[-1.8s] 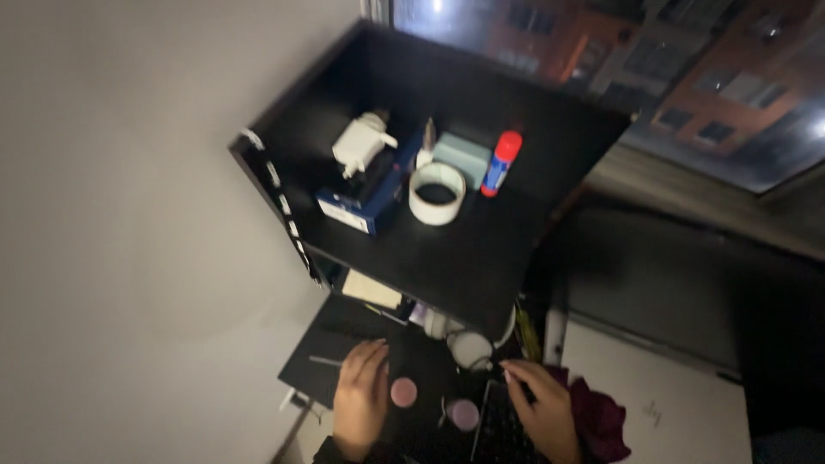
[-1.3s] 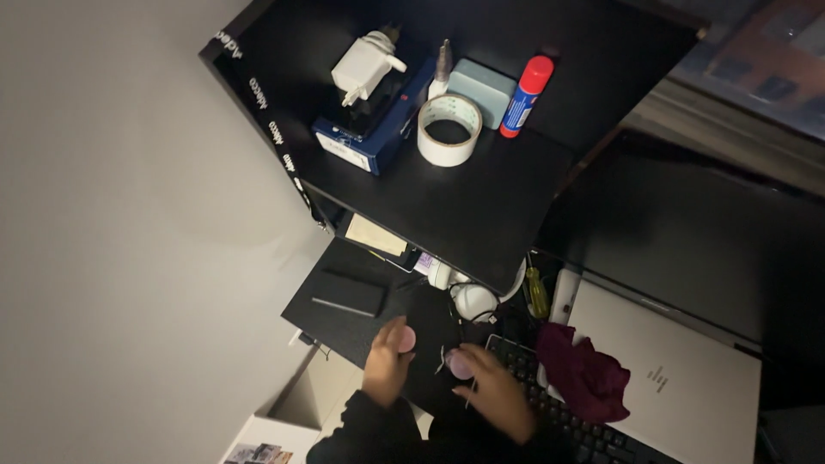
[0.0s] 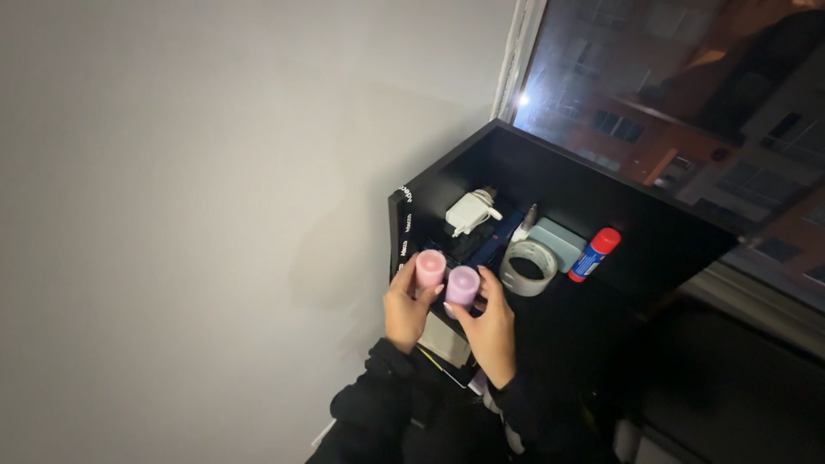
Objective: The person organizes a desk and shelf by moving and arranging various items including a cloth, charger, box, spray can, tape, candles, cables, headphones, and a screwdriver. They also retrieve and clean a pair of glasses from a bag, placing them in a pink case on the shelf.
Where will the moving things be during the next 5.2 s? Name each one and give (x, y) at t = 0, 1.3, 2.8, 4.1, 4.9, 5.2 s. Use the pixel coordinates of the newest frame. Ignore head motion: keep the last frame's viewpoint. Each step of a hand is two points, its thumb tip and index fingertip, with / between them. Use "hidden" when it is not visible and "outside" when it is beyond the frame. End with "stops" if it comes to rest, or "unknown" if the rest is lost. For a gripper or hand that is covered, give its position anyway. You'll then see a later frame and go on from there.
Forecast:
lilac candle: (462, 289) (453, 270) stops
black USB cable: (532, 439) (532, 439) outside outside outside outside
left hand: (443, 286)/(419, 253) (457, 433)/(455, 412) (474, 454)/(482, 461) outside outside outside
right hand: (448, 307)/(482, 269) (552, 456)/(553, 445) outside outside outside outside

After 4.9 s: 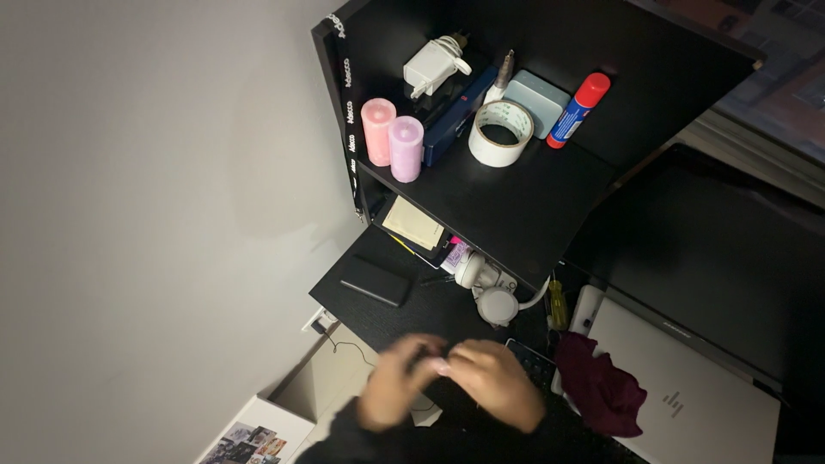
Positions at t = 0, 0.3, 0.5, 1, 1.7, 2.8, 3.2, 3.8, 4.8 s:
black USB cable: (425, 360) (416, 359) (390, 344) (360, 355) (408, 345) (418, 364) (422, 375) (428, 353) (435, 355)
left hand: (443, 364)/(442, 350) (441, 364)/(435, 366) (424, 345)/(405, 348) (353, 327)/(376, 349) (433, 348)/(424, 339) (439, 363)/(440, 357) (433, 373)/(453, 382) (438, 363)/(436, 353) (430, 335)/(425, 339)
right hand: (444, 369)/(446, 369) (447, 372)/(441, 357) (457, 353)/(455, 340) (438, 386)/(432, 371) (443, 354)/(443, 346) (433, 375)/(433, 372) (453, 359)/(440, 335) (459, 353)/(450, 334) (452, 358)/(446, 349)

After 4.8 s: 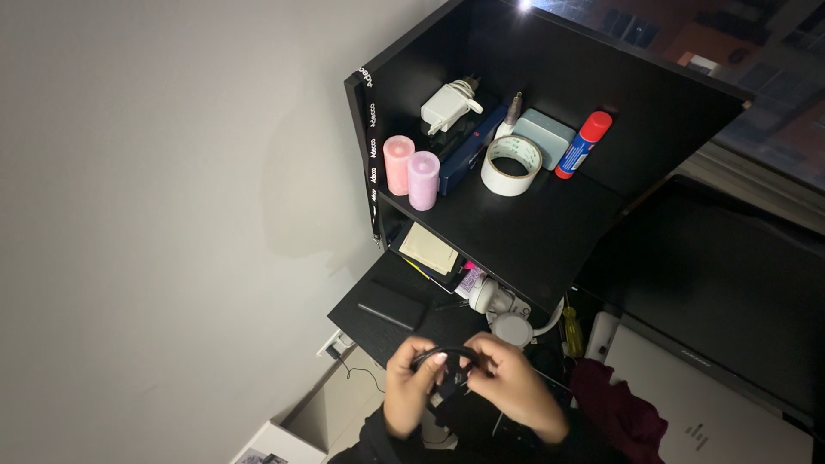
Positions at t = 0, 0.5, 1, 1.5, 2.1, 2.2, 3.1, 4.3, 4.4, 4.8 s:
black USB cable: (449, 374) (447, 353) (454, 362) (442, 368) (466, 324) (474, 311) (506, 151) (518, 155) stops
left hand: (443, 354)/(438, 358) (425, 344)/(432, 366) (441, 361)/(437, 373) (447, 351)/(439, 355) (473, 313)/(462, 324) (473, 301)/(468, 309) (505, 197)/(498, 161) (501, 218)/(498, 194) (501, 253)/(505, 231) (508, 354)/(516, 344)
right hand: (465, 377)/(459, 369) (466, 359)/(449, 353) (490, 323)/(484, 314) (459, 375)/(453, 384) (478, 334)/(477, 313) (486, 326)/(487, 301) (524, 151)/(512, 138) (599, 293)/(596, 285) (597, 340)/(589, 337) (554, 373)/(550, 350)

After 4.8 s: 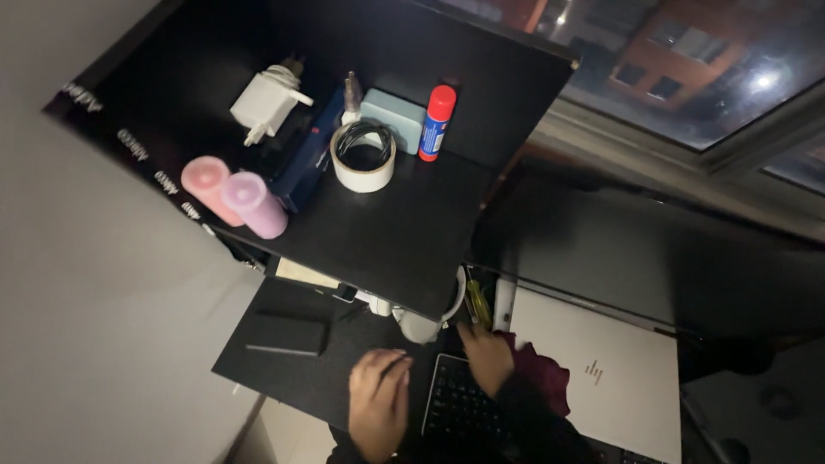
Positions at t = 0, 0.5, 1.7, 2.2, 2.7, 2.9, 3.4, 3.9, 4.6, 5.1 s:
thin black cable: hidden (476, 335) (339, 404) (338, 409) (348, 405) (348, 393) (358, 305) (359, 161) (364, 159) (366, 149)
left hand: (404, 372)/(409, 359) (403, 385)/(399, 361) (343, 400)/(349, 375) (329, 395)/(310, 365) (333, 393)/(343, 383) (331, 382)/(344, 388) (357, 277)/(365, 285) (342, 180)/(353, 168) (375, 221)/(364, 192) (343, 281)/(341, 253)
right hand: (469, 348)/(462, 326) (472, 344)/(468, 329) (371, 407)/(357, 391) (369, 422)/(362, 389) (375, 408)/(367, 380) (374, 396)/(364, 365) (372, 313)/(353, 276) (381, 152)/(360, 134) (364, 151)/(356, 148) (417, 220)/(400, 200)

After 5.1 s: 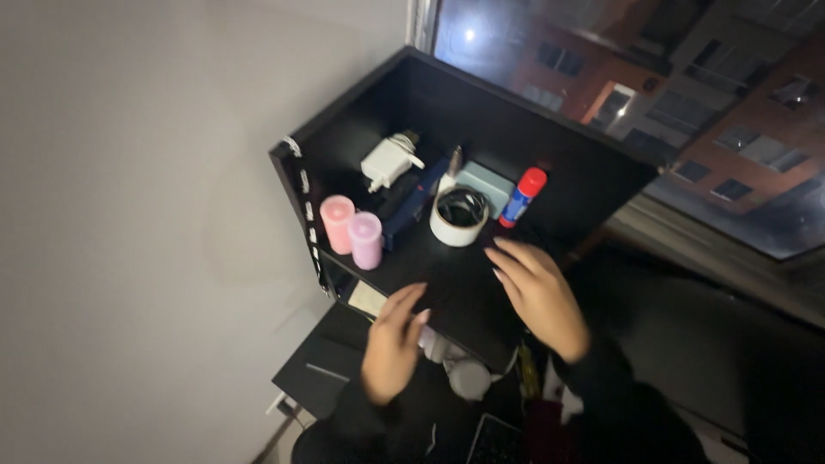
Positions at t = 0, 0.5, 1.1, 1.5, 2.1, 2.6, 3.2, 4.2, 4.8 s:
maroon cloth: (544, 428) (544, 428) (612, 440) stops
white headphones: (468, 369) (468, 369) (480, 373) (473, 367) (428, 406) (349, 395) (347, 384) (351, 385) (345, 398)
small white charger with cord: hidden hidden (479, 385) (479, 385) (479, 385) (429, 374) (399, 336) (423, 406) hidden
pink glasses case: (424, 313) (424, 313) (424, 313) (424, 313) (424, 313) (424, 313) (425, 302) (445, 338) outside
left hand: (424, 312)/(424, 287) (440, 442)/(444, 423) (468, 399)/(461, 357) (471, 396)/(450, 359) (390, 449)/(406, 428) (356, 440)/(364, 412) (369, 433)/(362, 401) (377, 449)/(358, 412) outside/(409, 438)
right hand: (499, 271)/(487, 251) (523, 441)/(520, 417) (580, 456)/(584, 424) (513, 441)/(510, 411) (488, 389)/(484, 365) (461, 351)/(457, 352) (438, 277)/(444, 278) (466, 324)/(474, 343) outside

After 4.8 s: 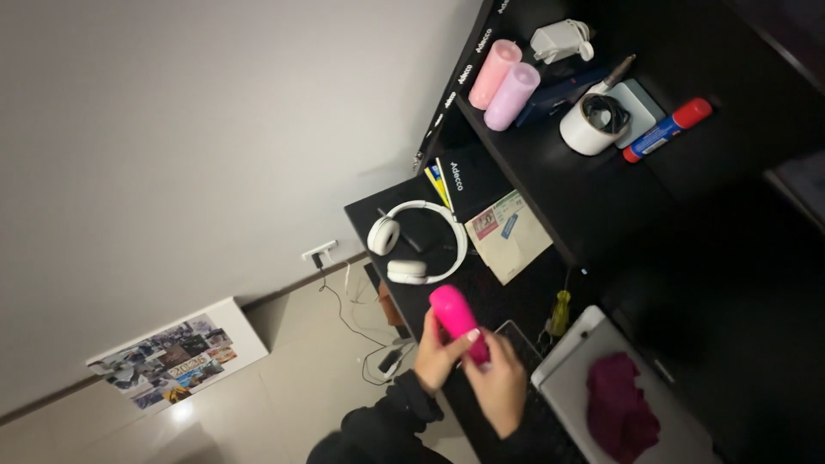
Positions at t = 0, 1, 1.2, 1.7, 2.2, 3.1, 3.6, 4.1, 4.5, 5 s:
pink glasses case: (459, 324) outside outside outside outside outside outside outside outside outside
left hand: (474, 333)/(452, 302) outside outside outside outside outside outside outside outside outside
right hand: (466, 355)/(480, 330) outside outside outside outside outside outside outside outside outside

